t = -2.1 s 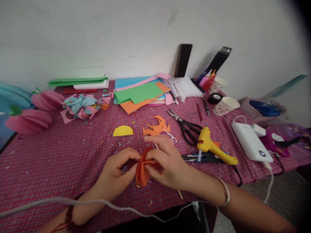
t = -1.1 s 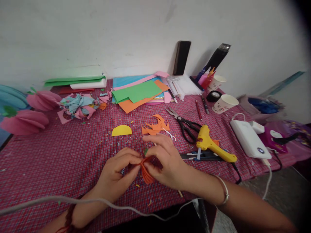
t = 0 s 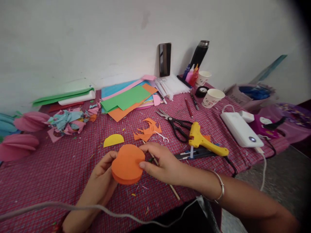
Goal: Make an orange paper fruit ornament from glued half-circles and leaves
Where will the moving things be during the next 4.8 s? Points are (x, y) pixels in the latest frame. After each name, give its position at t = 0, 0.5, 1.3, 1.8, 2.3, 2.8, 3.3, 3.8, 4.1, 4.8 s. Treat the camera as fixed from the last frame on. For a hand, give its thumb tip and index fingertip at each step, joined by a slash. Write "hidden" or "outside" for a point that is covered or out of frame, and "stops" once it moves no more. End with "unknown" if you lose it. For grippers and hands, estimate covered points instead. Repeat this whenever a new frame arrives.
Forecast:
orange paper fruit ornament: (128, 164) (133, 169) (136, 166) (138, 180) (139, 181) (137, 176) (137, 160) (138, 158) (136, 157) (137, 138)
left hand: (126, 161)/(122, 161) (122, 170)/(125, 163) (108, 164)/(110, 156) (132, 175)/(128, 183) (128, 172)/(130, 175) (128, 172)/(129, 172) (120, 158)/(122, 155) (131, 174)/(129, 167) (126, 168)/(129, 168) (120, 149)/(123, 139)
right hand: (140, 164)/(136, 157) (141, 160)/(142, 164) (138, 161)/(142, 163) (136, 175)/(142, 173) (139, 167)/(142, 175) (139, 167)/(137, 175) (144, 154)/(144, 161) (145, 153)/(144, 160) (143, 154)/(143, 160) (141, 138)/(141, 135)

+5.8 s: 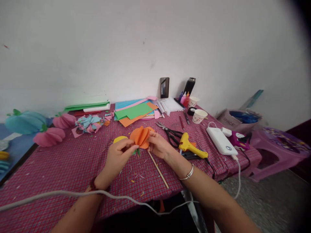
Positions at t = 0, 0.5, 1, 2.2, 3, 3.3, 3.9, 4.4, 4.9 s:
orange paper fruit ornament: (142, 138) (138, 141) (139, 141) (138, 143) (135, 143) (137, 140) (137, 139) (136, 139) (138, 141)
left hand: (137, 145)/(135, 149) (132, 142)/(133, 145) (133, 146)/(135, 149) (133, 145)/(132, 153) (134, 143)/(133, 147) (130, 143)/(129, 140) (133, 145)/(134, 152) (129, 145)/(134, 142) (132, 143)/(134, 145)
right hand: (143, 138)/(143, 137) (142, 142)/(145, 143) (146, 143)/(143, 144) (147, 140)/(144, 138) (144, 143)/(144, 148) (145, 140)/(146, 146) (144, 142)/(142, 145) (143, 144)/(141, 147) (142, 143)/(142, 147)

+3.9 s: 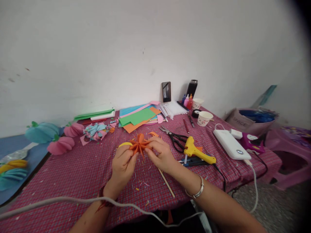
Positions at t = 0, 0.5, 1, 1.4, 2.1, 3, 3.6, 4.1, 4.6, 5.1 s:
orange paper fruit ornament: (139, 146) (138, 146) (140, 147) (141, 142) (135, 142) (136, 141) (134, 141) (138, 144) (139, 145) (134, 145)
left hand: (136, 152)/(137, 158) (132, 151)/(136, 149) (135, 150)/(137, 151) (138, 153)/(138, 148) (129, 150)/(130, 158) (128, 148)/(127, 156) (127, 147)/(125, 157) (130, 150)/(132, 156) (133, 151)/(133, 154) (128, 152)/(129, 159)
right hand: (146, 148)/(145, 152) (145, 151)/(143, 154) (144, 150)/(144, 154) (145, 147)/(143, 148) (142, 158)/(142, 159) (147, 149)/(141, 137) (145, 151)/(139, 147) (145, 150)/(140, 146) (147, 148)/(140, 147) (147, 156)/(149, 135)

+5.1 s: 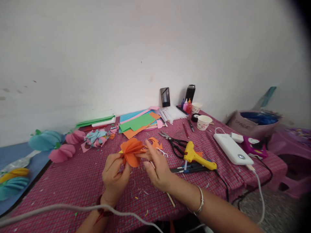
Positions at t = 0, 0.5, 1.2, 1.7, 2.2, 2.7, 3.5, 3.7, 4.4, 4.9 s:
orange paper fruit ornament: (132, 152) (130, 151) (131, 151) (131, 152) (130, 150) (134, 148) (138, 157) (137, 157) (135, 154) (138, 157)
left hand: (127, 159)/(127, 166) (125, 158)/(125, 162) (126, 159)/(127, 167) (127, 159)/(127, 167) (126, 154)/(127, 155) (129, 152)/(129, 150) (128, 157)/(129, 153) (134, 160)/(131, 152) stops
right hand: (145, 163)/(146, 142) (144, 167)/(137, 153) (143, 165)/(133, 154) (142, 166)/(131, 155) (147, 155)/(142, 148) (144, 156)/(144, 150) (139, 163)/(139, 155) (138, 166)/(138, 157) (138, 166)/(140, 159) (142, 159)/(142, 162)

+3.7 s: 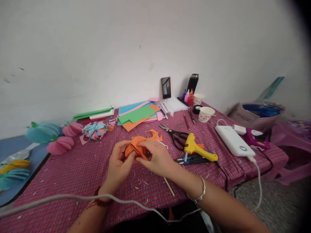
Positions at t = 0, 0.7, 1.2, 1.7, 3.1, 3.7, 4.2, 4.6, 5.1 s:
left hand: (133, 152)/(129, 144) (132, 152)/(131, 144) (133, 152)/(130, 142) (131, 157)/(140, 151) (129, 155)/(128, 150) (135, 157)/(137, 144) (130, 154)/(133, 143) (130, 156)/(137, 148) (132, 157)/(124, 144)
right hand: (137, 158)/(137, 149) (137, 158)/(139, 151) (141, 151)/(141, 154) (141, 150)/(145, 156) (142, 152)/(141, 154) (140, 152)/(142, 155) (141, 160)/(139, 157) (144, 149)/(143, 148) (142, 152)/(141, 153)

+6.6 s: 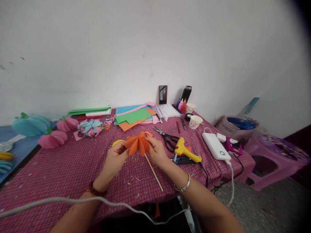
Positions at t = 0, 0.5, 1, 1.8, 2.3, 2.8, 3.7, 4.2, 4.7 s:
left hand: (133, 148)/(133, 144) (131, 146)/(127, 135) (130, 152)/(131, 152) (130, 149)/(132, 153) (128, 148)/(129, 147) (133, 152)/(133, 152) (131, 148)/(132, 150) stops
right hand: (145, 143)/(140, 146) (144, 142)/(140, 145) (146, 142)/(140, 143) (145, 141)/(139, 143) (141, 146)/(136, 146) (143, 145)/(141, 150) (142, 144)/(144, 152) (143, 144)/(144, 148) (143, 145)/(141, 142)

